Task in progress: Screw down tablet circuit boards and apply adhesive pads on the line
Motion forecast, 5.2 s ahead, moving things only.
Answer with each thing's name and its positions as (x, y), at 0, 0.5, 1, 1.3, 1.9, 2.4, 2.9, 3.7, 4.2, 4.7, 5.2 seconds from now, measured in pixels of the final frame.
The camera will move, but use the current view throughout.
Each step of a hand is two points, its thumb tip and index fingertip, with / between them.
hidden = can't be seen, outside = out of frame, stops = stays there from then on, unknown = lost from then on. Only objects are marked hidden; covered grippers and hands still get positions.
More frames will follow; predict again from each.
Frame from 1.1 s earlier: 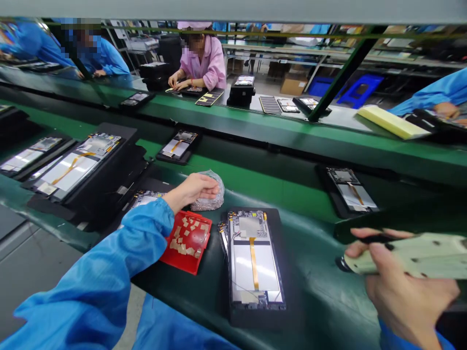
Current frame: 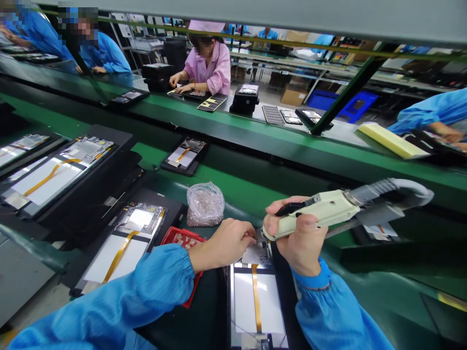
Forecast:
cream electric screwdriver: (315, 213) (289, 212) (283, 214) (342, 259) hidden outside outside hidden outside outside outside
left hand: (252, 240)/(256, 245) (243, 224)/(240, 221) (244, 234)/(246, 234) (251, 257)/(252, 260) (260, 337)/(261, 339) (240, 336)/outside outside outside (214, 334)/(218, 342) (219, 337)/(222, 317) (230, 330)/(225, 314)
right hand: (306, 215)/(290, 203) (270, 214)/(270, 205) (265, 216)/(266, 209) (335, 260)/(303, 237) unknown

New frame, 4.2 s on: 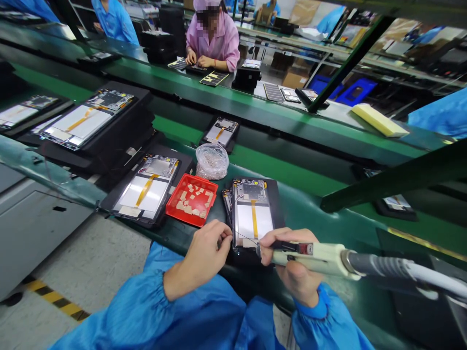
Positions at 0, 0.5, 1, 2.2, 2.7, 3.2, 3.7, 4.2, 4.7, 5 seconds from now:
cream electric screwdriver: (312, 257) (299, 264) (293, 265) hidden (362, 202) (333, 175) (304, 146) (297, 143) (291, 146) (282, 146)
left hand: (227, 236)/(231, 241) (230, 241)/(231, 233) (238, 239)/(233, 233) (252, 151)/(251, 152) (220, 166)/(216, 163) (229, 155)/(225, 158) (245, 189)/(244, 188) (242, 190)/(243, 191) (240, 189)/(244, 192) (237, 185)/(243, 190)
right hand: (294, 269)/(283, 240) (275, 281)/(268, 245) (267, 281)/(263, 245) unknown

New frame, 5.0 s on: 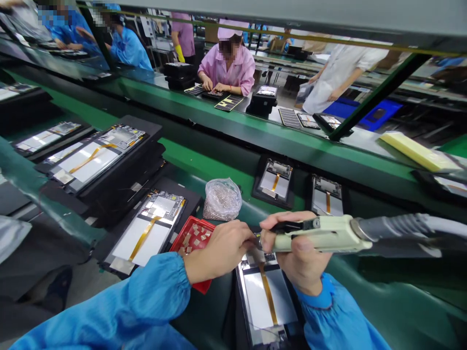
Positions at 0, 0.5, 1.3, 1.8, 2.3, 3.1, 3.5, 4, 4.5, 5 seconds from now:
cream electric screwdriver: (318, 235) (325, 225) (287, 214) (282, 214) (309, 225) (352, 259) outside outside outside outside
left hand: (247, 240)/(254, 248) (248, 241)/(251, 244) (238, 215)/(236, 226) (245, 230)/(247, 234) (253, 240)/(253, 244) (259, 260)/(260, 263) (261, 310)/(269, 306) (233, 332)/(239, 335) (225, 325)/(231, 328) (224, 320)/(230, 318)
right hand: (297, 236)/(289, 220) (307, 226)/(291, 215) (269, 214)/(267, 206) (263, 215)/(261, 210) (291, 222)/(286, 213) (341, 255)/(311, 242) outside outside outside outside

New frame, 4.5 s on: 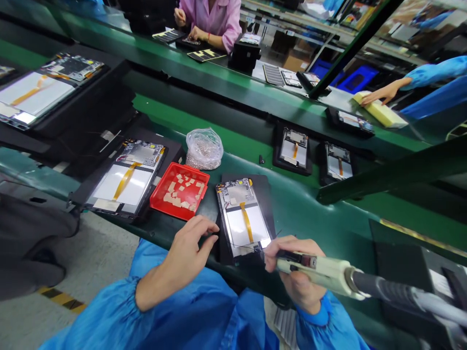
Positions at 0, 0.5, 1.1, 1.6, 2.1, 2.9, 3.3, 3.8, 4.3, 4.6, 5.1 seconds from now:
cream electric screwdriver: (320, 271) (348, 250) (262, 179) (293, 183) (340, 244) (300, 280) (317, 308) (325, 243) (394, 207) (379, 194) (339, 171)
open tablet on black foam pad: (245, 219) (245, 219) (245, 219) (245, 219) (245, 219) (245, 219) (245, 218) (263, 211) (286, 123) stops
left hand: (213, 235)/(218, 236) (212, 233)/(217, 231) (212, 225)/(217, 226) (228, 218)/(231, 217) (240, 238)/(244, 244) (218, 245)/(219, 242) (227, 242)/(220, 231) (245, 231)/(233, 213) (245, 134)/(241, 133) (214, 150)/(209, 145) (205, 145)/(208, 151)
right hand: (297, 277)/(285, 248) (321, 248)/(300, 224) (250, 176)/(247, 174) (283, 179)/(263, 178) (326, 249)/(299, 223) (277, 287)/(270, 258) (307, 317)/(291, 270) (312, 230)/(295, 218) (374, 193)/(357, 185) (359, 185)/(347, 182) (316, 166)/(310, 163)

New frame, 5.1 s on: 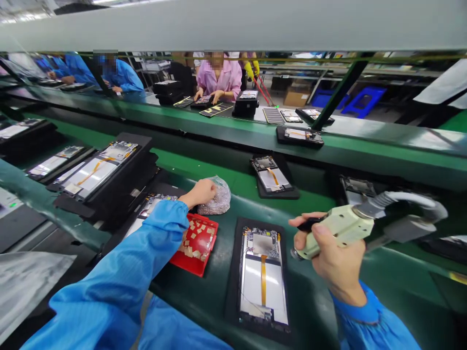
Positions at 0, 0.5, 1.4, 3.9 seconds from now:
cream electric screwdriver: (337, 229) (321, 222) (320, 206) (346, 315)
left hand: (212, 192)/(215, 196) (215, 188)/(215, 193) (263, 232)/(265, 236) (269, 298)/(271, 301)
right hand: (312, 223)/(308, 217) (298, 216)/(296, 212) (309, 199)/(299, 197) (342, 327)/(312, 289)

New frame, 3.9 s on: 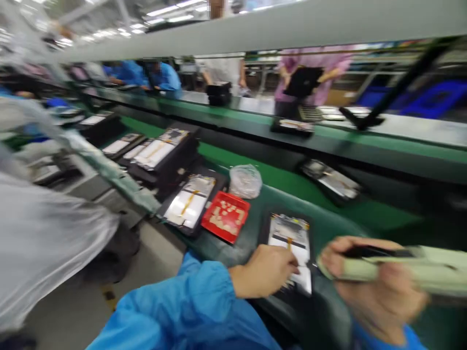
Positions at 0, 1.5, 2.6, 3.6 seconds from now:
cream electric screwdriver: (394, 269) (344, 318) (347, 300) (328, 304)
left hand: (303, 274)/(305, 278) (277, 282)/(277, 288) (280, 291)/(285, 297) (254, 265)/(257, 256)
right hand: (389, 274)/(358, 253) (316, 315)/(312, 292) (326, 299)/(317, 278) (320, 309)/(313, 284)

